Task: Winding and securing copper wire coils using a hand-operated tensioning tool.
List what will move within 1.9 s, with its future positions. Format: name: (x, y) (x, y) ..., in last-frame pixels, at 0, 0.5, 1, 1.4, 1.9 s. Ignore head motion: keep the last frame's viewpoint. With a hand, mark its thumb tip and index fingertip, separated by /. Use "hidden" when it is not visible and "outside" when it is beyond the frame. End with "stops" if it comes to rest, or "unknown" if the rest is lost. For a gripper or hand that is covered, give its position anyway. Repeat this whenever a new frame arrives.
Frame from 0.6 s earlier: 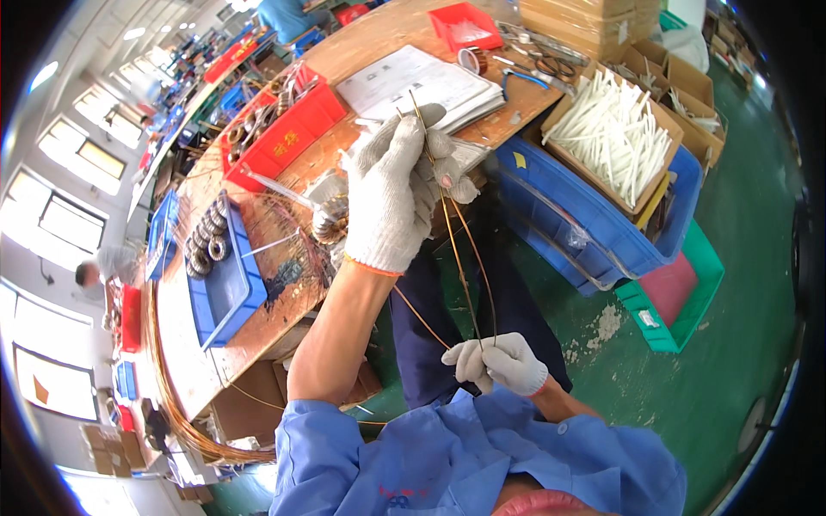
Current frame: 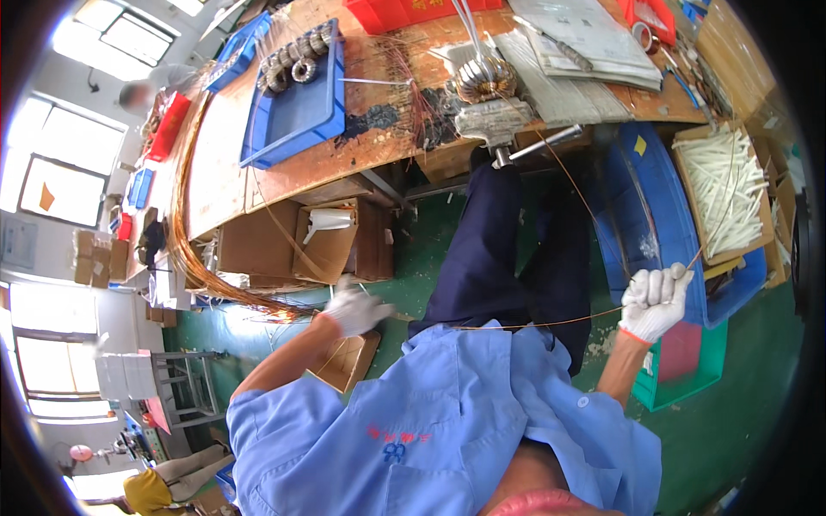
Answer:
long copper winding wire: (581, 317) (591, 202) (564, 233) (571, 220) (492, 143)
bunch of thin reddish wire offcuts: (418, 110) (418, 110) (361, 51) (344, 130) (344, 130)
left hand: (382, 308)/(381, 305) (392, 90)/(384, 80) (384, 77)/(387, 62) (487, 96)/(476, 69) (515, 101)/(492, 73)
right hand: (694, 276)/(677, 279) (642, 486)/(647, 485) (626, 489)/(625, 486) (631, 356)/(637, 357) (511, 197)/(513, 186)

